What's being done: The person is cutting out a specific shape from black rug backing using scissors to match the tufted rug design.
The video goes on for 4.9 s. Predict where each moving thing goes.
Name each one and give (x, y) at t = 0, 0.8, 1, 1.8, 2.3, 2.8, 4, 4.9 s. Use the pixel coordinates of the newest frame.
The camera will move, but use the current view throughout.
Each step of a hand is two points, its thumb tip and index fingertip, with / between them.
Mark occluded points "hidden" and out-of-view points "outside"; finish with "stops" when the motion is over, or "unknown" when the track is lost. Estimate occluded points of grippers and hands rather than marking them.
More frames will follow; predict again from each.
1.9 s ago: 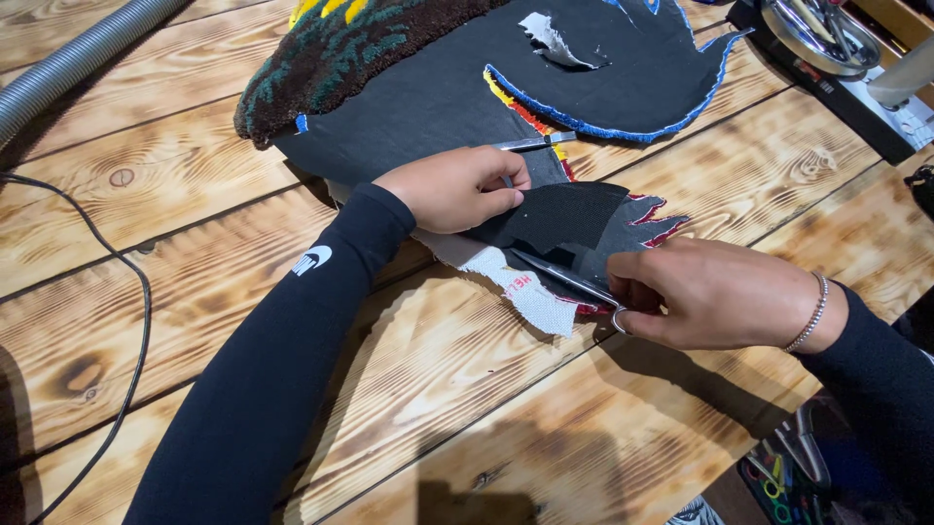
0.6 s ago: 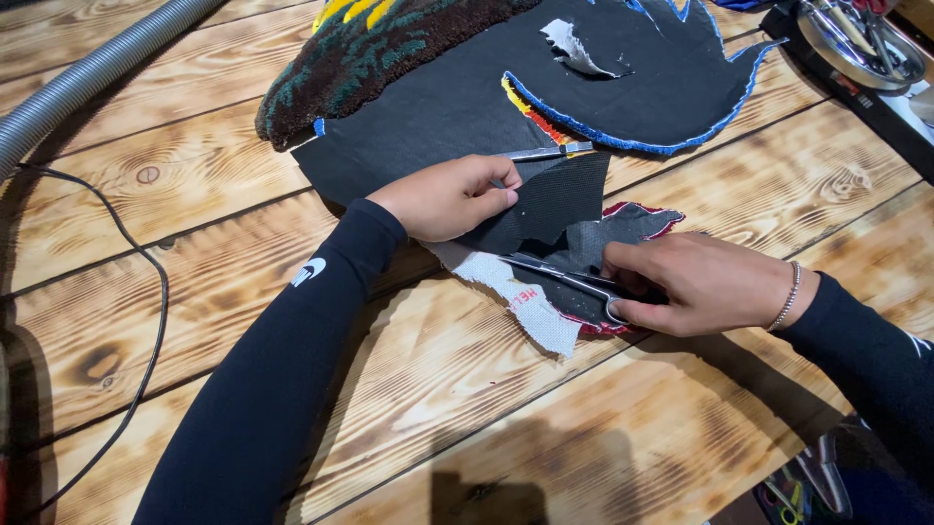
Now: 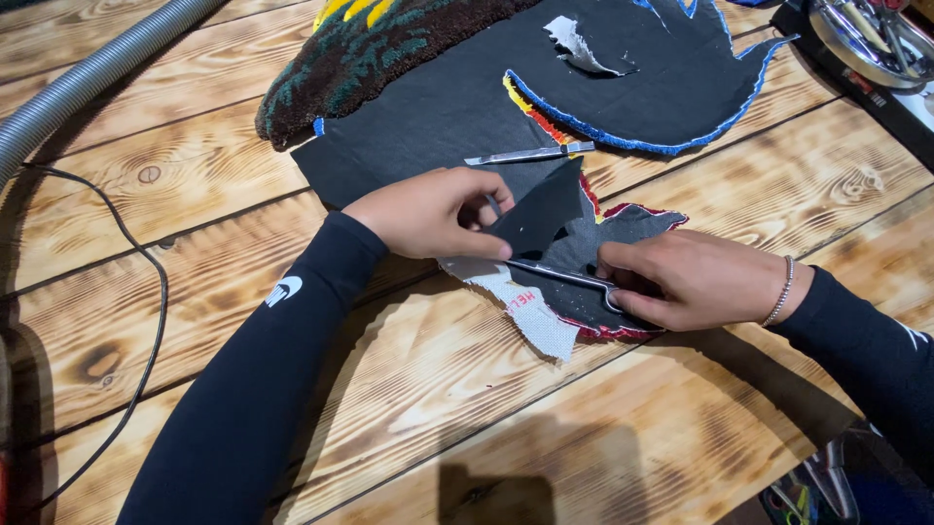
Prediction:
metal scissors: (569, 277) (556, 273) (553, 272) (551, 269) (550, 276) (549, 275) (550, 282) (543, 282)
left hand: (505, 252)/(502, 220) (488, 237)/(459, 243) (486, 234)/(461, 239) (484, 237)/(469, 237) (471, 237)/(467, 232) (471, 239)/(461, 237) (470, 239)/(471, 216) (471, 235)/(468, 219)
right hand: (611, 304)/(617, 278) (599, 304)/(603, 272) (604, 301)/(605, 273) (597, 296)/(596, 272) (590, 308)/(594, 274) (586, 310)/(591, 276) (585, 312)/(587, 281) (583, 317)/(586, 290)

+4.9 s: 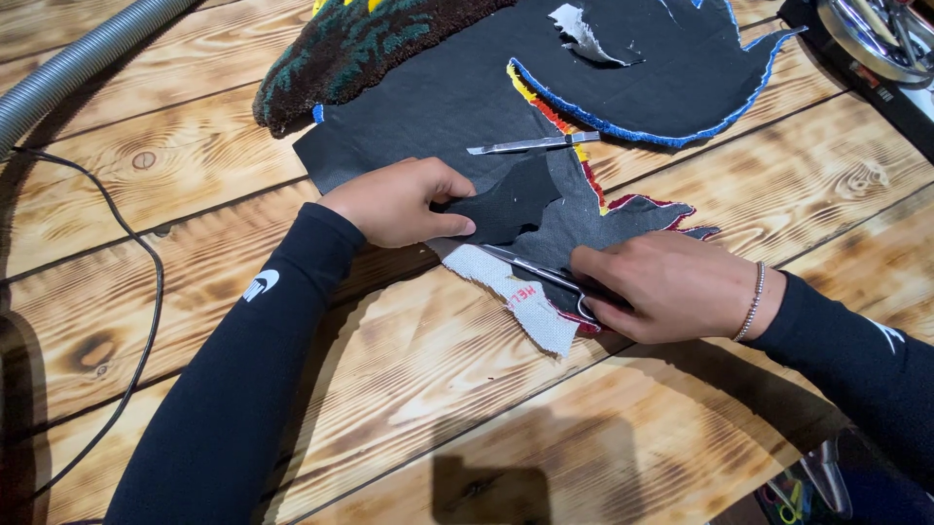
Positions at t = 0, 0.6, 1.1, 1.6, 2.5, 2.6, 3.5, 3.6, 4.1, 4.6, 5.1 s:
metal scissors: (547, 276) (545, 275) (546, 275) (543, 272) (540, 272) (536, 274) (530, 276) (530, 276) (523, 278) (515, 287) (506, 288)
left hand: (473, 227)/(471, 211) (474, 230)/(471, 213) (474, 230)/(469, 214) (476, 228)/(464, 215) (477, 226)/(470, 216) (478, 225)/(471, 215) (473, 237)/(451, 229) (468, 230)/(449, 219) (473, 227)/(470, 219) (459, 224)/(475, 205) (466, 222)/(479, 207)
right hand: (588, 311)/(590, 283) (583, 310)/(588, 280) (588, 302)/(585, 278) (583, 307)/(584, 277) (579, 306)/(582, 281) (576, 311)/(578, 279) (567, 315)/(574, 287) (569, 313)/(573, 288) (556, 315)/(564, 293) (542, 328)/(560, 304) (534, 336)/(550, 314)

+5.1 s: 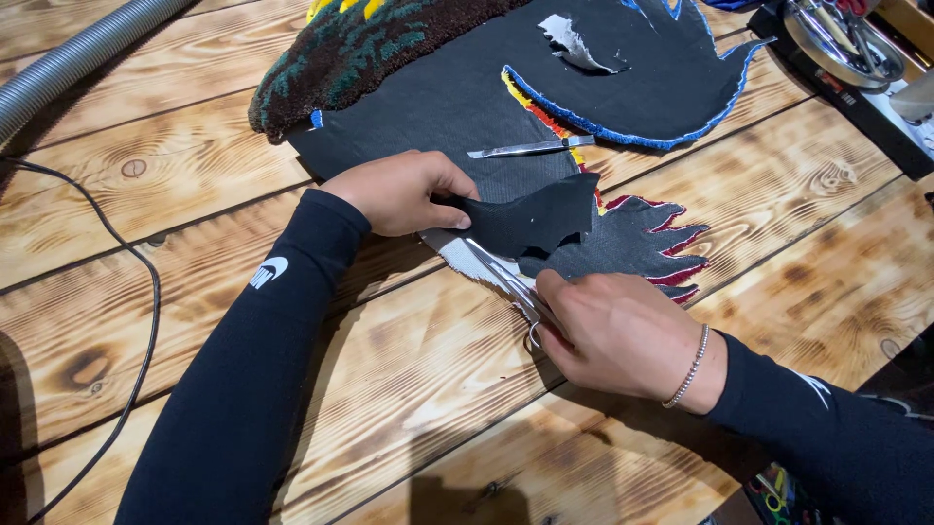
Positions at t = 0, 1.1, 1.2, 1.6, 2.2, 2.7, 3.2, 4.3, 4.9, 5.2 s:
metal scissors: (512, 286) (502, 293) (502, 293) (497, 295) (667, 256) (721, 292) (713, 253) (731, 283) (720, 273) (715, 273)
tufted rug with black backing: (471, 115) (469, 118) (470, 118) (469, 118) (492, 120) (550, 168) (528, 185) (518, 153) stops
left hand: (467, 223)/(478, 208) (469, 219)/(478, 211) (469, 218)/(479, 213) (469, 220)/(478, 211) (466, 252)/(489, 192) (476, 271)/(500, 242) (503, 297)/(502, 282) (621, 270)/(611, 255) (632, 258)/(618, 254) (631, 259)/(613, 254)
right hand: (542, 331)/(556, 310) (521, 344)/(544, 318) (519, 343)/(542, 320) (518, 347)/(539, 329) (656, 316)/(665, 300) (731, 340)/(737, 312) (733, 291)/(729, 266) (775, 323)/(777, 284) (765, 310)/(780, 284) (764, 306)/(762, 283)

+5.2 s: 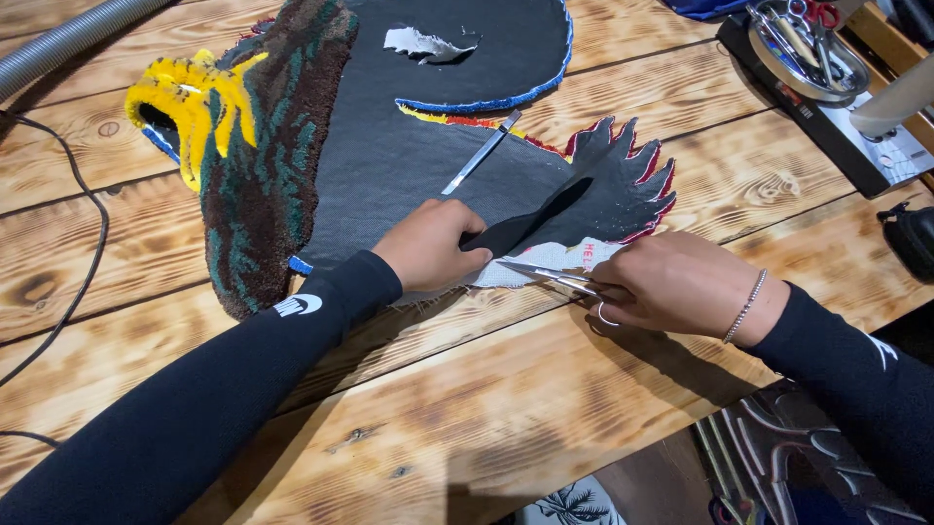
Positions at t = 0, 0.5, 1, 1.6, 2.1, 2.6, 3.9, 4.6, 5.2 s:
metal scissors: (560, 279) (556, 268) (560, 260) (562, 264) (551, 260) (555, 265) (535, 273) (530, 275) (526, 272)
left hand: (488, 255)/(481, 252) (487, 254)/(479, 248) (487, 254)/(482, 249) (485, 248)/(479, 244) (484, 247)/(480, 240) (483, 239)/(482, 224) (480, 234)/(471, 221) (476, 225)/(463, 224) (477, 225)/(458, 225)
right hand: (596, 315)/(604, 295) (605, 301)/(602, 285) (611, 278)/(613, 268) (608, 294)/(607, 275) (593, 285)/(600, 273) (595, 306)/(598, 282) (579, 317)/(593, 308) (558, 320)/(585, 312) (561, 319)/(579, 315)

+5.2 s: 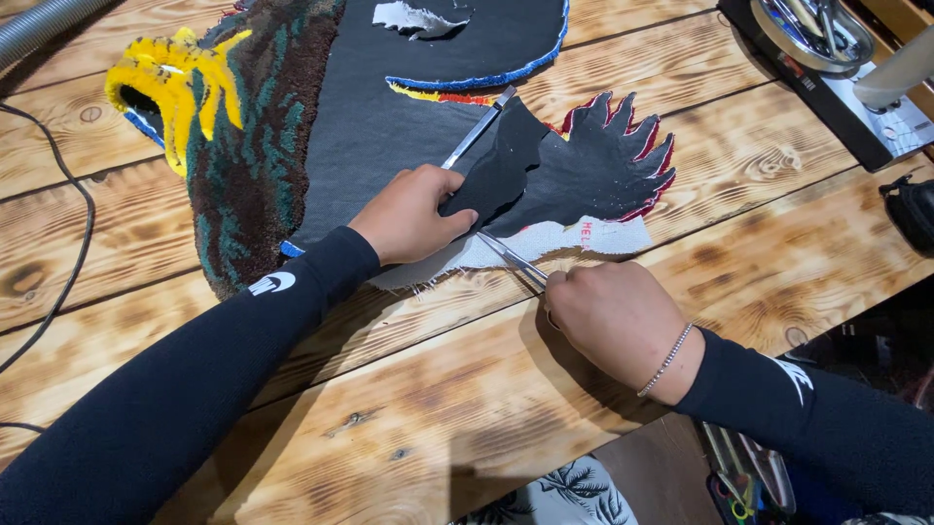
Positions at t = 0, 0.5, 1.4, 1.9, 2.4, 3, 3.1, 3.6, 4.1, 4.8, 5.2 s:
metal scissors: (522, 265) (526, 265) (520, 265) (557, 218) (547, 195) (528, 184) (525, 184) (519, 184) (516, 185) stops
tufted rug with black backing: (385, 127) (381, 125) (383, 127) (392, 121) (407, 105) stops
left hand: (473, 218)/(454, 218) (465, 225)/(459, 208) (462, 222)/(453, 209) (460, 221)/(465, 201) (466, 213)/(470, 200) (461, 216)/(453, 209) (461, 216)/(453, 207) (458, 216)/(446, 209) (458, 217)/(446, 208) (457, 219)/(431, 220) (459, 219)/(409, 218)
right hand: (558, 311)/(576, 308) (551, 319)/(583, 306) (562, 306)/(578, 302) (607, 239)/(594, 206) (597, 201)/(557, 179) (584, 173)/(536, 166) (584, 173)/(536, 166) (571, 175)/(523, 167) (570, 169)/(523, 166) (564, 174)/(518, 172) (565, 181)/(519, 176)

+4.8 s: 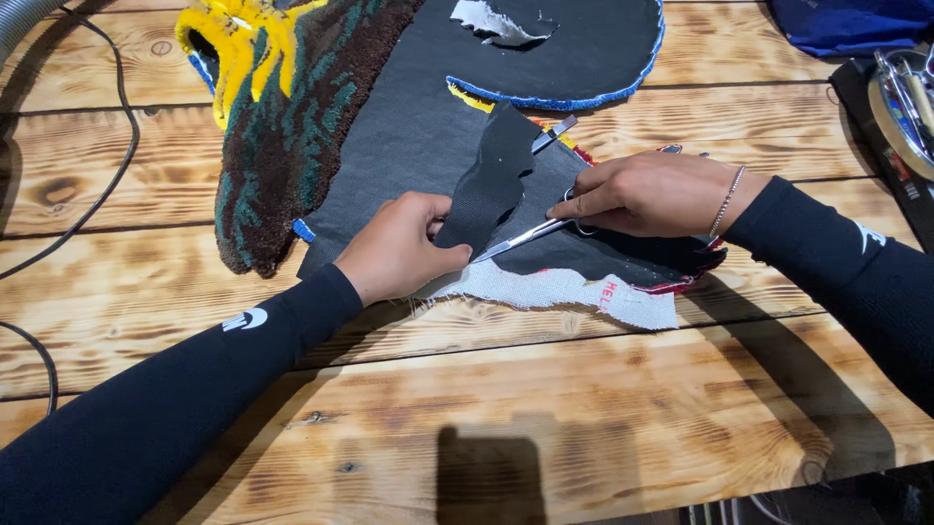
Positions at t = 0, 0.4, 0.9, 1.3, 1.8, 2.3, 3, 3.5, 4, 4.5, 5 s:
metal scissors: (533, 233) (533, 236) (530, 239) (530, 238) (541, 253) (531, 258) (531, 259) (531, 265) (532, 268) (529, 272) (533, 278)
left hand: (468, 255)/(441, 251) (470, 255)/(418, 246) (469, 253)/(421, 252) (466, 253)/(417, 248) (453, 258)/(449, 218) (458, 263)/(454, 226) (453, 261)/(449, 227) (454, 260)/(449, 226) (455, 259)/(450, 229) (459, 259)/(452, 231) (457, 268)/(451, 240)
right hand: (593, 229)/(545, 217) (593, 237)/(544, 222) (589, 242)/(540, 221) (590, 240)/(541, 224) (599, 270)/(555, 239) (598, 280)/(546, 246) (598, 284)/(546, 246) (592, 288)/(547, 254) (585, 291)/(550, 260) (588, 301)/(554, 265) (586, 311)/(557, 271)

